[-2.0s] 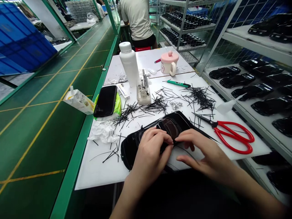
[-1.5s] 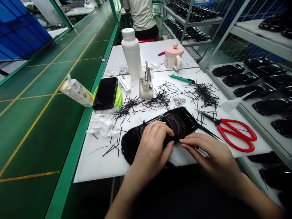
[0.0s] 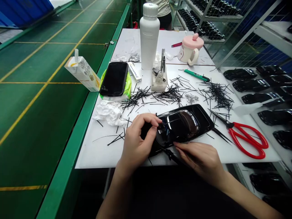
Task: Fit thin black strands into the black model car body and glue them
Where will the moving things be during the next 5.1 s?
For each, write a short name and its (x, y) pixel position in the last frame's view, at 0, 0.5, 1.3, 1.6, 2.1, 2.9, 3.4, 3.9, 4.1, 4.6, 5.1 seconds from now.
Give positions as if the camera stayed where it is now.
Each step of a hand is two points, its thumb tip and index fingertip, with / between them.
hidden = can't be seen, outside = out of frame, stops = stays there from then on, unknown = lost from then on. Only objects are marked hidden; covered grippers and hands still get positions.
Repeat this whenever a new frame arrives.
red-handled scissors: (240, 134) (240, 134) (240, 134) (240, 134) (238, 130) (227, 154) (221, 155) (219, 156) (219, 156) (231, 151) (231, 129)
thin black strand: (172, 144) (171, 144) (194, 149) (197, 146) (204, 140) (192, 133) (192, 135) (191, 136) (191, 136) (192, 136) hidden
left hand: (155, 125)/(157, 129) (154, 127)/(156, 131) (188, 147)/(197, 149) (190, 143)/(194, 149) (186, 137)/(187, 144) (181, 133)/(180, 140) (182, 134)/(181, 141) (181, 135)/(179, 142) (181, 135)/(180, 142) (183, 135)/(180, 143) (180, 133)/(177, 140)
right hand: (180, 149)/(174, 147) (180, 149)/(173, 146) (199, 149)/(186, 152) (201, 147)/(190, 150) (243, 136)/(236, 125) (226, 159)/(225, 142) (219, 160)/(217, 144) (217, 160)/(218, 144) (217, 160)/(218, 143) (230, 156)/(230, 139) (254, 117)/(249, 114)

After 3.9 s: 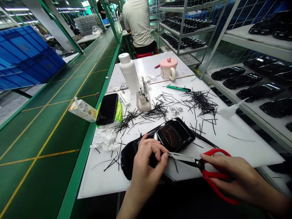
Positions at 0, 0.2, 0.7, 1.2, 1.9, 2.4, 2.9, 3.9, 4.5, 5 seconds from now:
red-handled scissors: (209, 168) (209, 168) (221, 162) (221, 135) stops
translucent glue bottle: (229, 111) (229, 111) (229, 111) (229, 111) (213, 170) (186, 168) (187, 168) (246, 116) (237, 113) (237, 117)
black tweezers: (203, 139) (203, 139) (203, 139) (203, 139) (203, 139) (203, 139) (203, 139) (203, 139) (203, 139) (194, 135)
left hand: (163, 153)/(158, 162) (163, 154)/(158, 162) (163, 153)/(158, 163) (161, 152)/(157, 160) (158, 152)/(152, 161) (157, 155)/(152, 163) (158, 155)/(152, 163) (154, 152)/(149, 160) (160, 152)/(155, 161) (161, 152)/(160, 161)
right hand: (211, 174)/(202, 157) (211, 173)/(202, 156) (223, 167)/(215, 148) (235, 122)/(232, 118) (201, 166)/(194, 167) (172, 163)/(171, 167) (174, 162)/(173, 169) (231, 121)/(235, 102) (229, 115)/(231, 110) (197, 138)/(192, 135)

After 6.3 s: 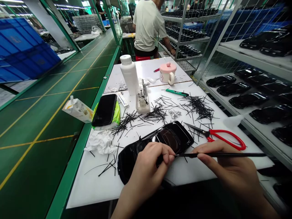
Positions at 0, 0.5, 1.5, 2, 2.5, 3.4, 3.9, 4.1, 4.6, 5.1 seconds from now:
black tweezers: (220, 155) (215, 166) (184, 168) (188, 176) (190, 184) (200, 188) (203, 192) (203, 195) (203, 193) (204, 191)
thin black strand: (176, 155) (173, 168) (159, 168) (163, 165) (162, 168) (167, 169) stops
left hand: (168, 156)/(165, 165) (154, 154)/(150, 165) (132, 154)/(128, 162) (132, 155)/(128, 163) (132, 154)/(128, 162) (162, 167)/(164, 171) (161, 167)/(161, 171) stops
right hand: (197, 156)/(198, 156) (194, 165)/(194, 168) (179, 165)/(180, 171) (177, 171)/(174, 173) (181, 179)/(177, 179) (192, 183)/(189, 180) (190, 186)/(186, 187) (189, 186)/(186, 190) (190, 184)/(188, 191) (191, 184)/(188, 183)

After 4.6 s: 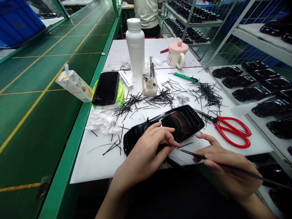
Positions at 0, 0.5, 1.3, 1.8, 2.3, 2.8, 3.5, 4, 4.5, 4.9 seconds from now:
black tweezers: (228, 167) (229, 165) (209, 157) (207, 157) (208, 152) (209, 151) (208, 149) (199, 140) (205, 134) (209, 130)
black model car body: (164, 130) (164, 130) (166, 132) (165, 131) (165, 132) (164, 133) (164, 133) (164, 134) (164, 135) (159, 136)
thin black strand: (178, 148) (179, 148) (170, 145) (172, 145) (173, 145) hidden hidden hidden hidden hidden
left hand: (171, 146)/(174, 148) (172, 146)/(172, 149) (133, 128)/(129, 132) (130, 130)/(127, 133) (129, 130)/(124, 133) (129, 130)/(123, 132) (130, 130)/(126, 132) (131, 131)/(127, 133) (133, 131)/(130, 134) (130, 132)/(130, 137)
right hand: (203, 161)/(204, 167) (203, 162)/(207, 160) (188, 154)/(188, 154) (186, 153)/(186, 152) (186, 151)/(185, 149) (186, 149)/(186, 150) (184, 145)/(184, 149) (179, 142)/(181, 146) unknown

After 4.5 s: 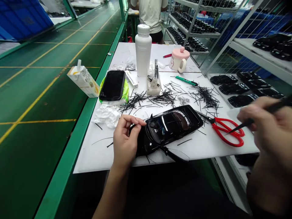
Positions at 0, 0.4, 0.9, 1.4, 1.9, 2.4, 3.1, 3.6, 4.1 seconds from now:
thin metal pick: hidden hidden (146, 76) (206, 50) (207, 127) (188, 133) (197, 131) (155, 65) hidden

